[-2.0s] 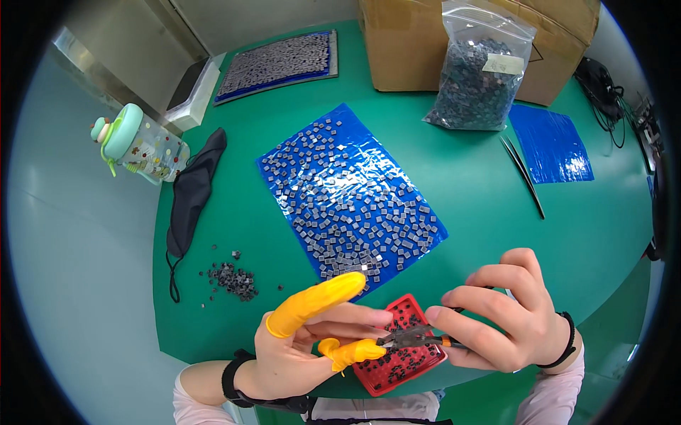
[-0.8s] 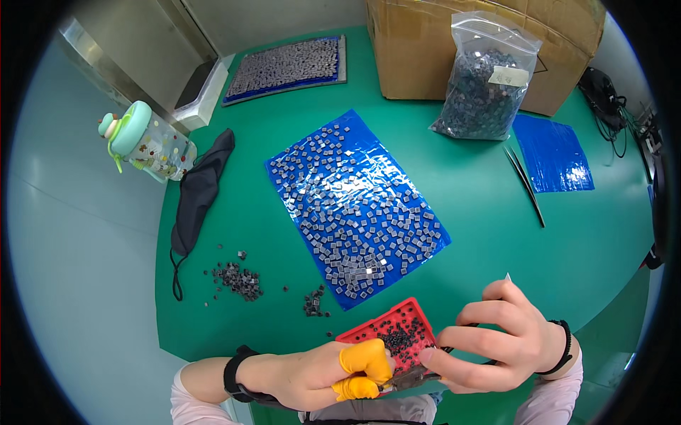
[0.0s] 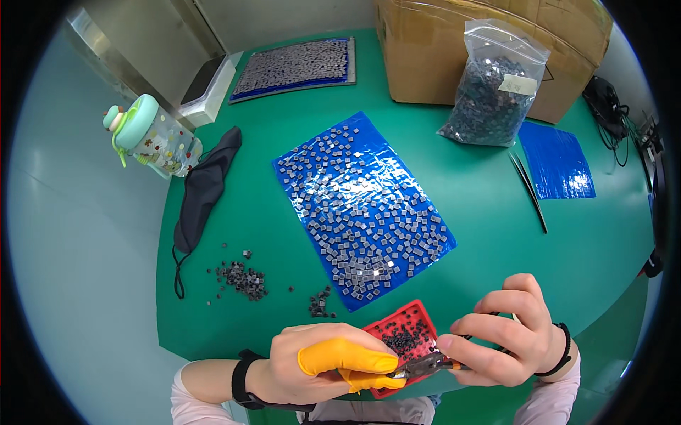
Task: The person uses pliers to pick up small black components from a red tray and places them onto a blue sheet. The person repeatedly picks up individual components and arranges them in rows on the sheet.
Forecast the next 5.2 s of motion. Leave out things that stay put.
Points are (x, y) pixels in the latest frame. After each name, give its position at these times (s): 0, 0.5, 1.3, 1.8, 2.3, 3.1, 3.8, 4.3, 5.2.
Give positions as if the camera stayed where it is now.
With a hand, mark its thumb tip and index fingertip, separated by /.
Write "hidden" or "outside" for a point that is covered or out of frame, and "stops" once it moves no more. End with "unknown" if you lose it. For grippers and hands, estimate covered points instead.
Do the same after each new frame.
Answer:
cutting pliers with black and orange handles: (431, 363) (432, 366) (432, 372) (437, 366) (438, 366) (434, 361) (421, 353) (420, 347) (419, 346)
left hand: (371, 381)/(382, 357) (370, 387)/(381, 360) (383, 389)/(385, 384) (383, 387)/(380, 361) (391, 388)/(388, 365) (390, 377)/(385, 355) (359, 348)/(358, 346) (325, 316)/(335, 294) (314, 308)/(322, 282)
right hand: (455, 350)/(441, 342) (452, 356)/(440, 343) (450, 363)/(436, 354) (452, 359)/(446, 345) (451, 361)/(447, 345) (445, 359)/(447, 336) (447, 350)/(428, 334) (452, 343)/(436, 326) (448, 344)/(433, 326)

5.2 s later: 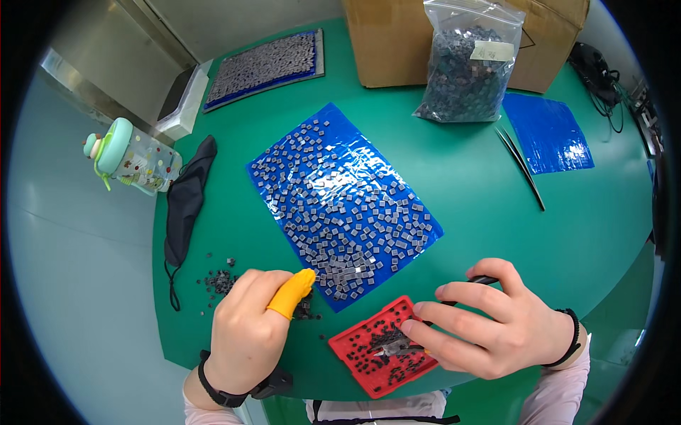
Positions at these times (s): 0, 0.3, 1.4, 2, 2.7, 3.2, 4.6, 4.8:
left hand: (297, 311)/(301, 284) (316, 312)/(341, 290) (302, 316)/(318, 290) (294, 307)/(294, 293) (298, 302)/(303, 288) (294, 312)/(303, 297) (358, 360)/(357, 334) (366, 372)/(362, 346)

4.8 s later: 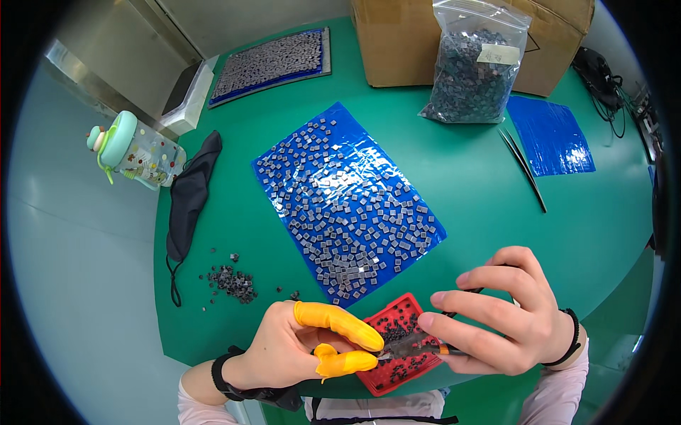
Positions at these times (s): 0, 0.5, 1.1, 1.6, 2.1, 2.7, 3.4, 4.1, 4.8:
cutting pliers with black and orange handles: (414, 345) (414, 347) (413, 348) (416, 354) (417, 355) (421, 354) (422, 371) (426, 364) (423, 360)
left hand: (370, 369)/(366, 342) (372, 364)/(374, 333) (371, 364)/(369, 339) (375, 372)/(366, 333) (377, 374)/(368, 340) (375, 380)/(379, 344) (371, 380)/(384, 385) (371, 377)/(388, 358) (378, 376)/(376, 351)
right hand: (452, 335)/(429, 322) (450, 335)/(433, 323) (449, 337)/(435, 328) (451, 336)/(429, 329) (445, 339)/(428, 330) (445, 339)/(436, 333) (449, 354)/(429, 354) (457, 342)/(437, 344) (456, 336)/(436, 337)

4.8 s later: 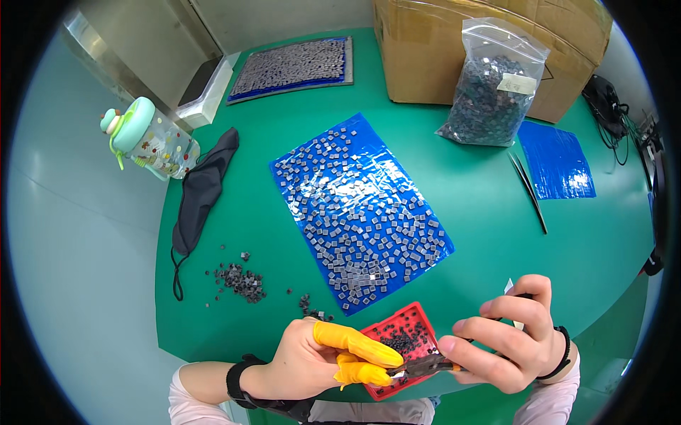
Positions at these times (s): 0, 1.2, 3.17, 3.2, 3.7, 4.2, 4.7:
cutting pliers with black and orange handles: (431, 364) (430, 359) (415, 354) stops
left hand: (387, 379)/(386, 355) (383, 369)/(385, 349) (323, 330)/(331, 311) (323, 331)/(331, 313) (323, 330)/(330, 308) (338, 340)/(374, 316) (342, 336)/(371, 311)
right hand: (461, 343)/(446, 342) (460, 340)/(447, 335) (446, 357)/(435, 336) (445, 357)/(434, 336) (445, 358)/(438, 336) (444, 358)/(437, 335) (444, 354)/(428, 338)

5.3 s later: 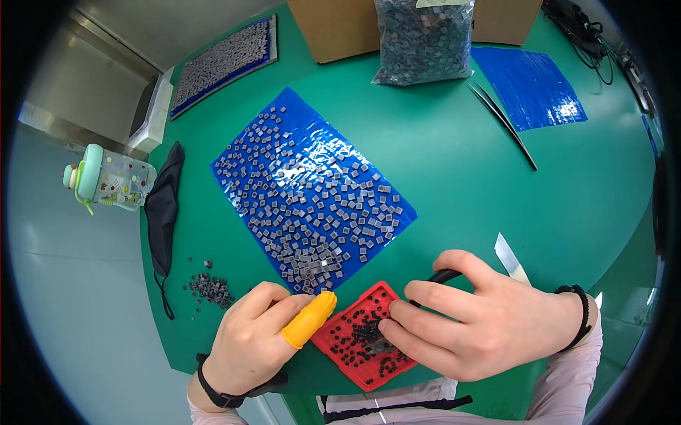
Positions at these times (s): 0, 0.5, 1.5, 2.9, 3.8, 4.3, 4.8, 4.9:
cutting pliers with black and orange handles: (387, 343) (389, 342) (380, 348) (388, 356) (394, 360) (393, 371) (392, 358) (392, 360)
left hand: (304, 328)/(321, 299) (264, 305)/(271, 282) (323, 339)/(314, 319) (342, 366)/(342, 344) (349, 386)/(354, 341) (347, 391)/(358, 373) (344, 389)/(322, 355) (348, 387)/(326, 353)
right hand: (426, 338)/(403, 324) (428, 335)/(405, 323) (424, 331)/(391, 318) (424, 336)/(404, 331) (442, 332)/(410, 338) (435, 344)/(397, 353) (436, 328)/(401, 333) (434, 330)/(398, 335)

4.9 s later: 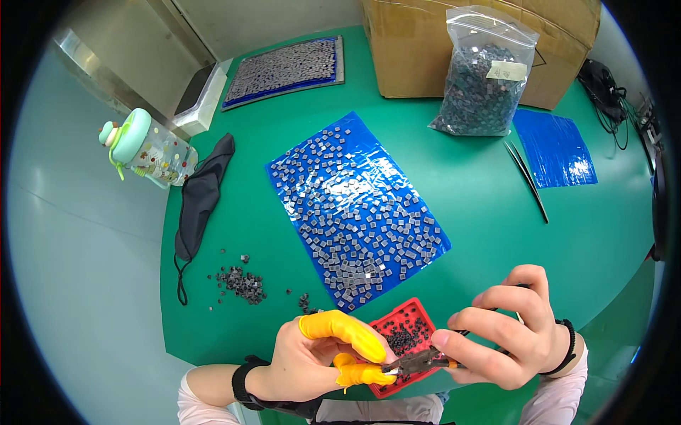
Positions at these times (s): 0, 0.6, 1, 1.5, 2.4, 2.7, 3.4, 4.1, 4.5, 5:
cutting pliers with black and orange handles: (424, 361) (426, 359) (424, 362) (423, 364) (412, 360) (412, 358) (412, 359) (414, 351) (415, 362) (414, 360)
left hand: (383, 384)/(370, 352) (380, 367)/(382, 330) (389, 382)/(377, 355) (366, 374)/(366, 354) (323, 334)/(331, 309) (318, 321)/(338, 301) (302, 331)/(317, 316) (321, 359)/(330, 345) (354, 368)/(358, 316) (372, 370)/(365, 331)
right hand: (457, 340)/(437, 337) (460, 341)/(443, 337) (454, 342)/(439, 336) (454, 350)/(438, 340) (438, 357)/(426, 342) (438, 357)/(426, 342) (440, 352)/(428, 341) (443, 346)/(430, 331) (453, 345)/(431, 335) (452, 343)/(430, 337)

